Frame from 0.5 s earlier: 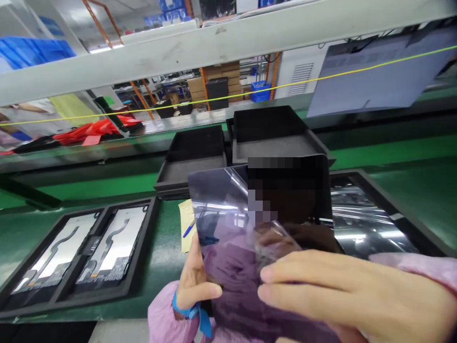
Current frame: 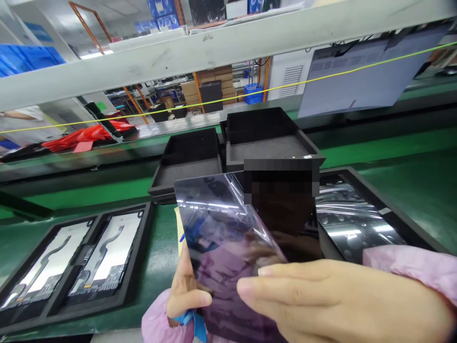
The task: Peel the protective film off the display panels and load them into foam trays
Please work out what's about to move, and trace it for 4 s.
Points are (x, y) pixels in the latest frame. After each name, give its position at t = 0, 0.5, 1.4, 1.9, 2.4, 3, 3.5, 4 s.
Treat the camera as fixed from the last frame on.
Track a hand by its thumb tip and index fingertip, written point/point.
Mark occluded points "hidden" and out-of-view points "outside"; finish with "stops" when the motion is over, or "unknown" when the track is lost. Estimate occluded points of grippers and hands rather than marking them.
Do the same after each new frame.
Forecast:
display panel with protective film: (248, 252) (273, 221) (282, 220) (273, 215) (261, 222) (261, 260) (271, 264) (284, 268)
left hand: (208, 288)/(196, 228) (215, 209)/(215, 198) (229, 209)/(224, 182) (229, 209)/(221, 181) (226, 225)/(220, 203) (221, 266)/(206, 246) unknown
right hand: (295, 316)/(268, 313) (283, 171)/(297, 184) unknown

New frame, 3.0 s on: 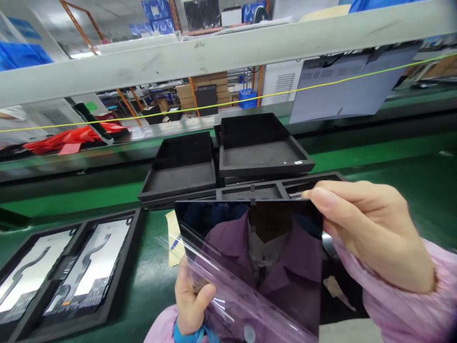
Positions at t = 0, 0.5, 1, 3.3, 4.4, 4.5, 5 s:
display panel with protective film: (250, 272) (260, 276) (273, 281) (225, 253) (202, 246) (196, 250) (163, 271)

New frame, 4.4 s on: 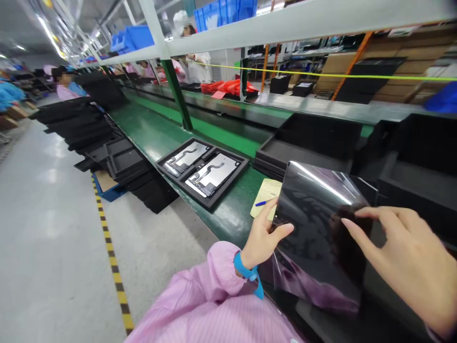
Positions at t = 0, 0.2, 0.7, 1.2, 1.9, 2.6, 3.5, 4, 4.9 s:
display panel with protective film: (323, 236) (315, 234) (269, 219) (215, 216) (144, 212) (280, 213) (213, 158) (215, 169) (215, 169)
black foam tray with small white label: (425, 157) (425, 157) outside (230, 156) (197, 159) (201, 161) (201, 161) (201, 161) (211, 165)
left hand: (297, 226)/(284, 195) (292, 224)/(280, 197) (248, 208)/(238, 190) unknown
right hand: (353, 219)/(366, 210) (338, 214)/(351, 195) (411, 203)/(418, 192) (258, 177)/(250, 179) (210, 188)/(210, 183) (325, 188)/(326, 167) unknown

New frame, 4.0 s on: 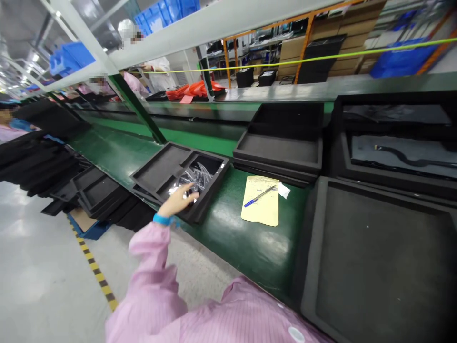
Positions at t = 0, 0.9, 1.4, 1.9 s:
black foam tray with small white label: (180, 176) (190, 178) (214, 186) (214, 186)
left hand: (198, 193)/(193, 184) (206, 210)/(197, 207) (351, 260)/(339, 225) (411, 310)/(392, 269)

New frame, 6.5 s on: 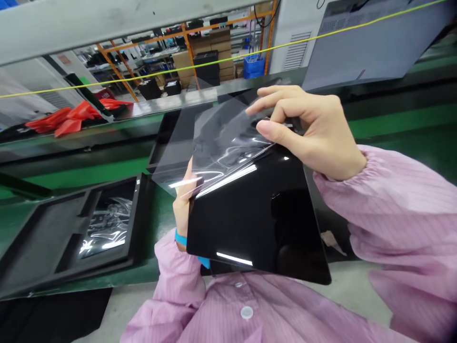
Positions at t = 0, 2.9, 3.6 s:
display panel with protective film: (253, 195) (40, 237) (40, 237)
black foam tray with small white label: (71, 235) (60, 237) (69, 234)
black foam tray with tape scrap: (325, 224) (277, 101) (261, 108)
left hand: (198, 178)/(192, 159) (131, 253)/(124, 260) (136, 249)/(116, 258)
right hand: (257, 127)/(278, 143) (304, 119)/(306, 120) (239, 181)/(241, 175)

